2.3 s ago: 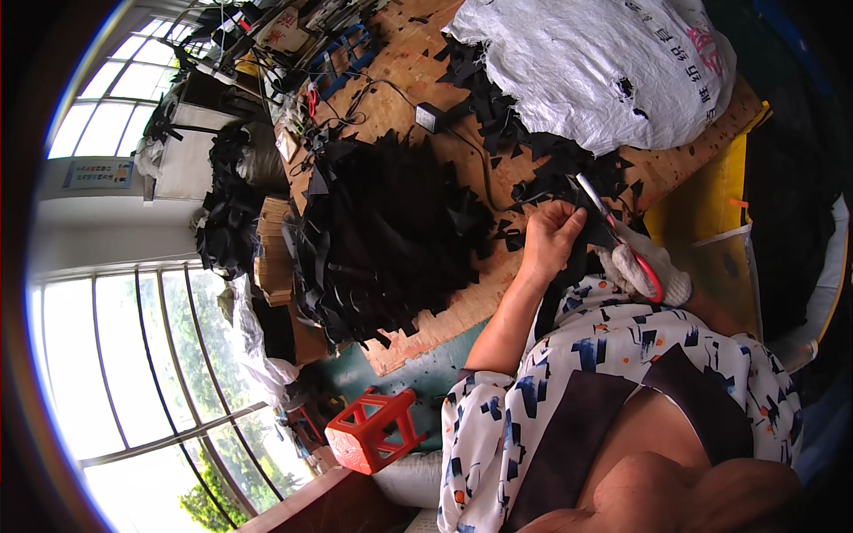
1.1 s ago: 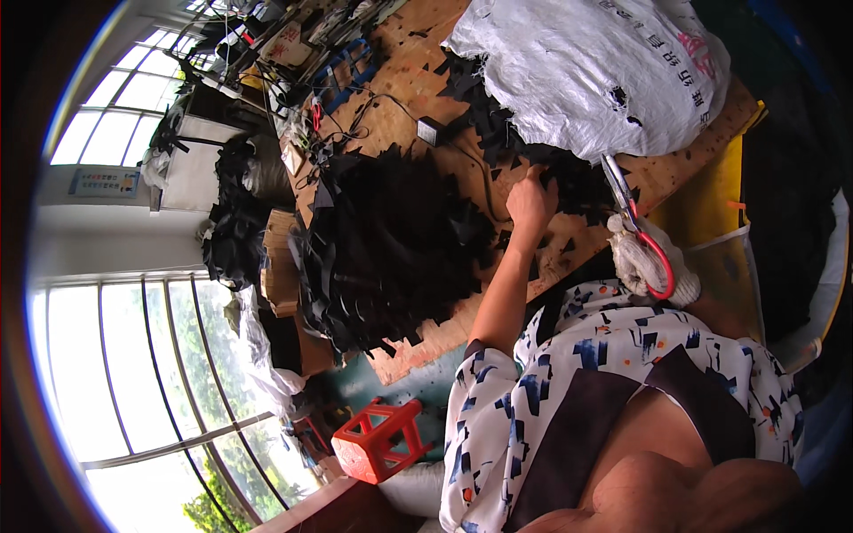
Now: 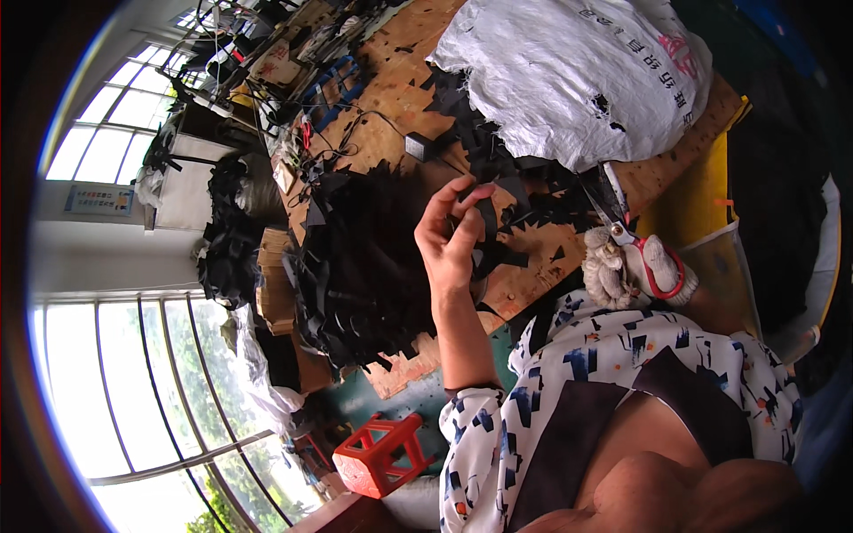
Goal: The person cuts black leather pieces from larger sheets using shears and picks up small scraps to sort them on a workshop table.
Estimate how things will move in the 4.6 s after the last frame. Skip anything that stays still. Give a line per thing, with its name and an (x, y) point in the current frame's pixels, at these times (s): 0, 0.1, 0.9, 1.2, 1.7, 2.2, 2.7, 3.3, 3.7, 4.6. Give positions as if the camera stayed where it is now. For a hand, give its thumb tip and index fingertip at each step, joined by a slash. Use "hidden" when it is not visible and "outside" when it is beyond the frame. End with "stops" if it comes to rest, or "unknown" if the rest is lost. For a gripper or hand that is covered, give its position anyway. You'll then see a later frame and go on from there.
red-handled shears: (626, 236) (625, 236) (623, 229) (616, 235) (611, 236) (607, 237) (609, 239) (603, 238) (618, 230) (613, 231)
black leather strip: (485, 216) (489, 214) (551, 225) (569, 230) (579, 231) (575, 233) (574, 236) (570, 242) (517, 256) hidden
left hand: (468, 198)/(468, 175) (481, 197)/(480, 180) (544, 208)/(547, 207) (558, 208)/(559, 216) (567, 210)/(566, 220) (563, 211)/(564, 218) (565, 215)/(566, 220) (561, 222)/(562, 228) (510, 231)/(513, 223) (518, 192)/(507, 179)
right hand: (668, 231)/(594, 253) (668, 228)/(595, 253) (653, 217)/(593, 237) (624, 232)/(597, 241) (613, 239)/(598, 250) (618, 242)/(596, 233) (614, 236)/(598, 253) (612, 246)/(591, 245) (636, 229)/(599, 236) (644, 218)/(584, 241)

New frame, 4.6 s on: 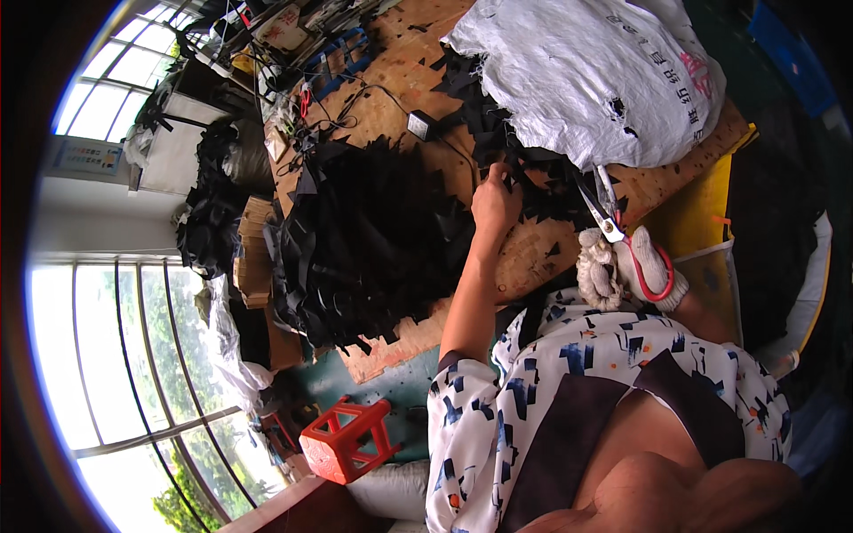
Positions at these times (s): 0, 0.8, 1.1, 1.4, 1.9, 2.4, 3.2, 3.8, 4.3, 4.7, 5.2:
red-handled shears: (616, 232) (632, 219) (629, 214) (624, 215) (613, 227) (601, 238) (602, 233) (623, 221) (618, 223) (625, 219) (624, 217)
black leather strip: (514, 179) (566, 225) (587, 244) (574, 245) (547, 207) (567, 216) (575, 225) (463, 257) hidden hidden hidden
black leather scrap: hidden hidden hidden hidden hidden hidden hidden hidden (477, 202) (489, 230) (480, 242)
left hand: (519, 183)/(508, 169) (554, 241)/(552, 198) (574, 260)/(584, 218) (581, 252)/(578, 233) (537, 204)/(536, 211) (555, 213)/(550, 217) (563, 224)/(557, 227) (442, 252)/(451, 242) (487, 191)/(471, 187) (572, 197)/(562, 188) (478, 232)/(469, 227)
right hand: (649, 222)/(584, 238) (655, 219)/(599, 226) (635, 213)/(598, 213) (623, 216)/(600, 204) (621, 228)/(593, 230) (596, 225)/(592, 250) (606, 244)/(589, 234) (630, 211)/(612, 224) (625, 216)/(611, 227) (630, 210)/(620, 226) (625, 205)/(618, 222)

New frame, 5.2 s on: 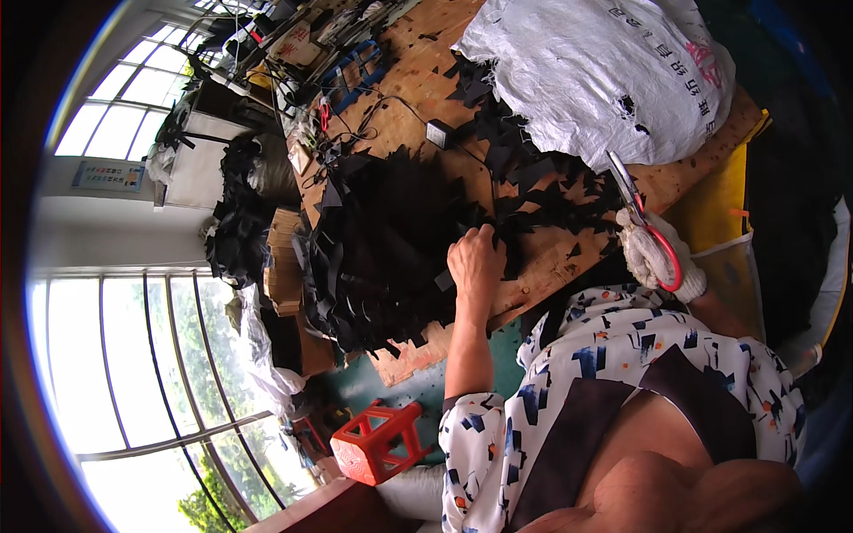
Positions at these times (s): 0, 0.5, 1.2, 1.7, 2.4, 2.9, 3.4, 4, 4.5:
red-handled shears: (640, 216) (641, 222) (636, 220) (633, 223) (626, 220) (615, 230) (616, 231) (617, 229) (623, 226)
black leather strip: hidden hidden (500, 198) (500, 183) (505, 206) (579, 210) (587, 216) (591, 223) (519, 245)
left hand: (501, 236)/(492, 231) (538, 194)/(540, 184) (487, 204)/(495, 191) (505, 177)/(504, 172) (502, 192)/(494, 196) (568, 194)/(567, 204) (574, 199)/(574, 209) (581, 208)/(583, 214) (502, 218)/(507, 205)
right hand: (641, 204)/(634, 221) (639, 212)/(631, 227) (636, 209)/(630, 226) (635, 213)/(622, 228) (636, 205)/(609, 222) (614, 216)/(608, 240) (611, 254)/(602, 235) (619, 256)/(608, 236) (629, 221)/(610, 230)

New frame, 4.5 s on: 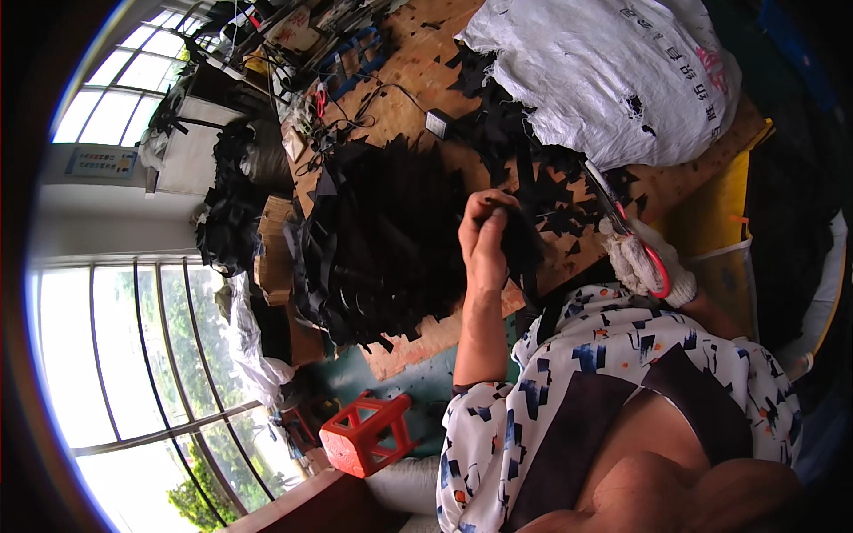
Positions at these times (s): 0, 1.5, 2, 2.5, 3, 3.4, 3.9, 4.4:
black leather strip: hidden (570, 205) (588, 217) (590, 223) (541, 219) (398, 296) hidden hidden
black leather strip: hidden hidden hidden hidden hidden hidden (507, 132) (445, 205)
left hand: (502, 214)/(508, 201) (560, 190)/(561, 197) (575, 200)/(573, 204) (575, 207)/(574, 208) (528, 209)/(532, 192) (360, 266)/(371, 262) (509, 127)/(507, 128) (407, 186)/(413, 191)
right hand: (630, 221)/(610, 229) (631, 210)/(614, 229) (614, 249)/(606, 237) (619, 247)/(612, 233) (631, 215)/(614, 226) (626, 224)/(608, 232) (631, 219)/(614, 235) (632, 215)/(619, 237)

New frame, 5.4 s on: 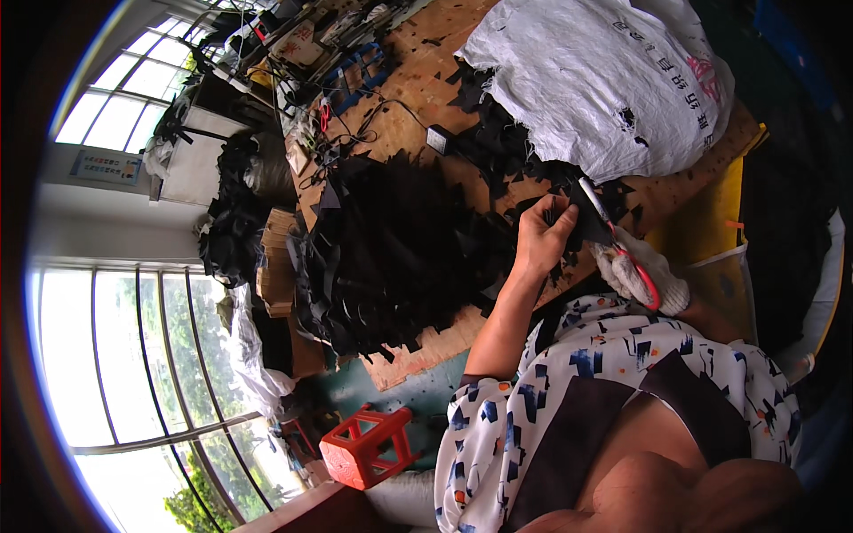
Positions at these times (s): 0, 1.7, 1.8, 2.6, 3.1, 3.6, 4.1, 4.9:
black leather strip: (588, 224) (596, 235) (596, 235) (476, 244) hidden hidden hidden hidden
black leather strip: hidden hidden hidden hidden hidden hidden (541, 168) (508, 222)
left hand: (575, 206)/(572, 211) (587, 218)/(587, 224) (587, 218)/(587, 224) (464, 222)/(465, 207) (519, 135)/(512, 142) (448, 174)/(452, 174) (555, 164)/(546, 166) (506, 219)/(500, 221)
right hand: (610, 259)/(601, 245) (622, 249)/(606, 227) (621, 248)/(604, 227) (626, 227)/(608, 234) (624, 239)/(602, 238) (624, 225)/(605, 240) (633, 235)/(613, 236) (631, 221)/(613, 235)

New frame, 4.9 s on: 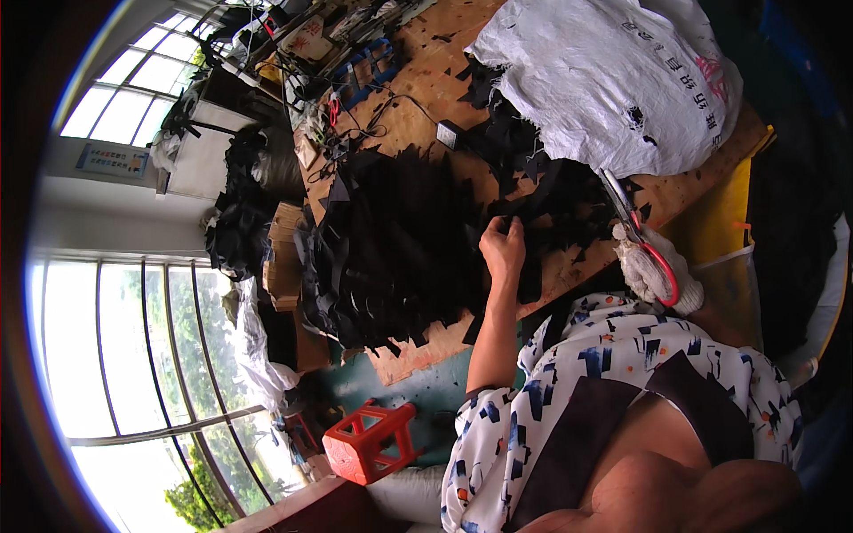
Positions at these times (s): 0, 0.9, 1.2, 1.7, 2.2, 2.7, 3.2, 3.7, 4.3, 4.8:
red-handled shears: (637, 231) (635, 233) (634, 234) (634, 233) (629, 235) (625, 238) (632, 234) (623, 240) stops
black leather strip: (517, 219) (498, 251) (474, 251) (334, 293) hidden hidden hidden hidden hidden hidden
black leather strip: hidden hidden hidden hidden (566, 246) (566, 247) (565, 233) (587, 218) (594, 225) (600, 234)
left hand: (515, 215)/(509, 217) (492, 238)/(494, 226) (418, 205)/(429, 179) (210, 290)/(220, 241) (568, 247)/(545, 248) (569, 254)/(548, 258) (553, 234)/(549, 227) (573, 209)/(572, 220) (579, 213)/(577, 224) (583, 220)/(583, 228)
right hand: (640, 219)/(623, 233) (639, 236)/(620, 231) (637, 233)/(616, 233) (639, 228)/(618, 232) (635, 227)/(615, 233) (630, 223)/(612, 240) (636, 220)/(610, 228) (617, 259)/(608, 238) (617, 261)/(610, 237) (624, 259)/(612, 238)

